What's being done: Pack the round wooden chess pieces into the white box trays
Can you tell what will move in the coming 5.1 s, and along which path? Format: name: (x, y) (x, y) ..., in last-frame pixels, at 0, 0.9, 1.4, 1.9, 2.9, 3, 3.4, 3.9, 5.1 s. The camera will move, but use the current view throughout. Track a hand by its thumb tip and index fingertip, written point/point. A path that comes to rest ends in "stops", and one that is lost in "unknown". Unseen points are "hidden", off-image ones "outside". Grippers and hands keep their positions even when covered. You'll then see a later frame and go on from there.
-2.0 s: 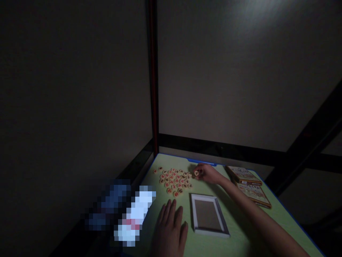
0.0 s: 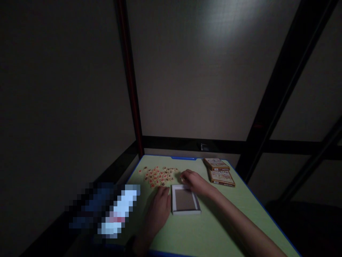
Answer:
round wooden chess piece: hidden (185, 195) (184, 192) (180, 190) (179, 188) (180, 189) (180, 189) (180, 188) hidden
round wooden chess piece: (183, 177) (192, 184) (190, 185) (189, 194) (187, 195) (187, 194) (186, 194) (186, 193) (181, 190)
left hand: (167, 196)/(171, 190) (180, 193)/(186, 188) (184, 195)/(184, 192) (182, 193)/(184, 191) (181, 191)/(183, 188) (181, 193)/(184, 189) (182, 191)/(184, 190) (182, 193)/(184, 186) (177, 186)/(180, 191)
right hand: (185, 182)/(181, 180) (194, 188)/(187, 184) (189, 189)/(187, 183) (191, 198)/(187, 195) (187, 198)/(190, 198) (187, 197)/(189, 197) (187, 197)/(188, 195) (188, 196)/(188, 195) (183, 193)/(182, 189)

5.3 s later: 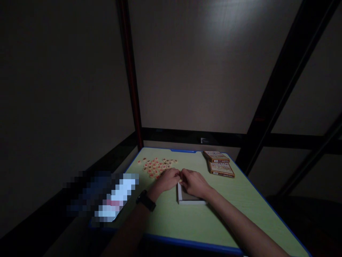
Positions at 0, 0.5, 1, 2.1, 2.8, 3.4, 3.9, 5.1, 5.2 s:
round wooden chess piece: hidden hidden hidden hidden hidden (181, 169) (177, 170) (185, 162) (185, 162)
left hand: (177, 177)/(180, 180) (179, 176)/(181, 180) (176, 170)/(179, 173) (169, 173)/(168, 166) (168, 173)/(168, 171) (171, 171)/(173, 169) (169, 172)/(166, 172) (155, 162)/(155, 163) (156, 163)/(156, 164)
right hand: (183, 183)/(182, 179) (185, 183)/(183, 179) (187, 183)/(184, 179) (189, 169)/(186, 167) (178, 167)/(172, 166) (180, 172)/(175, 169) (176, 172)/(174, 169) (183, 161)/(180, 159) (183, 161)/(181, 161)

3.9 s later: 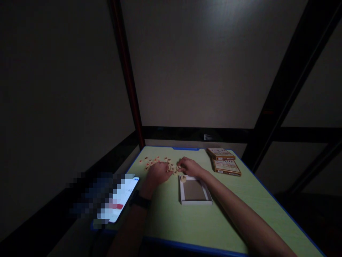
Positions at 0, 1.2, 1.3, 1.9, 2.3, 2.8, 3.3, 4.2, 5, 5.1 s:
round wooden chess piece: (179, 168) (187, 160) (187, 161) (186, 162) (187, 161) (188, 159) (191, 177) (187, 180) hidden hidden
round wooden chess piece: hidden hidden hidden (146, 158) hidden hidden hidden (182, 167) (188, 172) (189, 174)
left hand: (171, 171)/(168, 171) (157, 161)/(157, 163) (157, 162)/(157, 163) (174, 170)/(175, 172) (152, 159)/(155, 157) (149, 160)/(152, 158) (153, 157)/(153, 155) (181, 168)/(184, 165) (184, 174)/(186, 172) (184, 177)/(185, 173)
right hand: (178, 170)/(177, 167) (185, 159)/(183, 158) (186, 160)/(184, 159) (184, 160)/(183, 160) (185, 160)/(184, 159) (185, 160)/(186, 158) (193, 179)/(190, 176) (191, 181)/(188, 179) (191, 174)/(187, 173) (192, 177)/(189, 175)

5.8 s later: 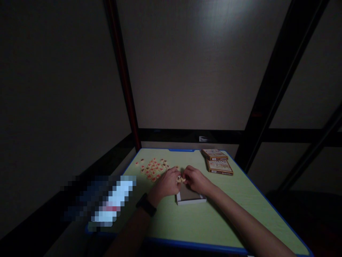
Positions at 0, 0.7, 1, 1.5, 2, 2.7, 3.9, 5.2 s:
round wooden chess piece: hidden hidden hidden hidden hidden (183, 165) (179, 185) (179, 185)
left hand: (178, 183)/(182, 180) (156, 161)/(160, 160) (157, 159)/(162, 156) (160, 159)/(163, 160) (165, 161)/(168, 160) (183, 168)/(182, 163) (177, 168)/(178, 173) (178, 178)/(181, 172)
right hand: (189, 182)/(184, 181) (188, 172)/(187, 172) (189, 170)/(187, 172) (189, 172)/(187, 174) (189, 172)/(187, 174) (185, 170)/(180, 163) (183, 189)/(178, 184) (190, 172)/(183, 169)

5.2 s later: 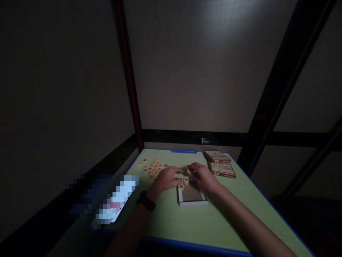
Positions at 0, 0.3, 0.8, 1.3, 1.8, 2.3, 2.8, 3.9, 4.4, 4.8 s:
round wooden chess piece: (189, 171) (186, 181) (183, 185) stops
round wooden chess piece: hidden hidden hidden hidden hidden hidden hidden (177, 167) (189, 172) (192, 171)
left hand: (181, 179)/(184, 173) (182, 178)/(184, 177) (179, 176)/(182, 181) (176, 169)/(177, 174) (163, 164)/(163, 167) (164, 169)/(167, 167) (151, 160)/(155, 157) (154, 164)/(157, 161) (145, 161)/(148, 160) (145, 161)/(148, 161)
right hand: (192, 174)/(185, 170) (190, 183)/(184, 182) (188, 189)/(181, 187) (185, 189)/(178, 181) (192, 174)/(187, 170) (178, 168)/(168, 168) (174, 168)/(166, 169) (177, 167)/(173, 168) (192, 176)/(185, 170) (196, 178)/(187, 171)

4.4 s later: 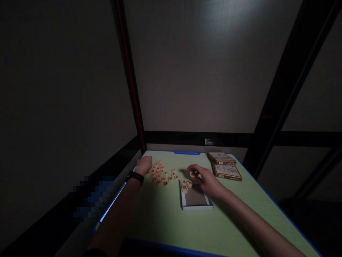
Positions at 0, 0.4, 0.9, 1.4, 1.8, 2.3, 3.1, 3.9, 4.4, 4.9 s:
round wooden chess piece: (192, 174) (195, 173) (194, 173) (195, 171) (193, 170) (193, 169) (190, 171) (190, 172) (190, 202) (190, 202)
round wooden chess piece: hidden hidden hidden (162, 155) (188, 170) (189, 172) (187, 172) (187, 172) (190, 170) (188, 194)
left hand: (148, 163)/(151, 162) (148, 163)/(151, 163) (151, 161)/(154, 162) (164, 159)/(165, 156) (191, 169)/(192, 169) (189, 173)/(190, 168) (189, 172)/(192, 171) (189, 171)/(190, 172) (189, 169)/(190, 171) (189, 169)/(186, 166)
right hand: (196, 178)/(188, 172) (199, 180)/(189, 174) (198, 179)/(189, 174) (195, 176)/(189, 172) (192, 172)/(189, 167) (192, 172)/(190, 167) (191, 173)/(189, 169) (191, 173)/(188, 166) (192, 172)/(187, 167) (192, 197)/(193, 198)

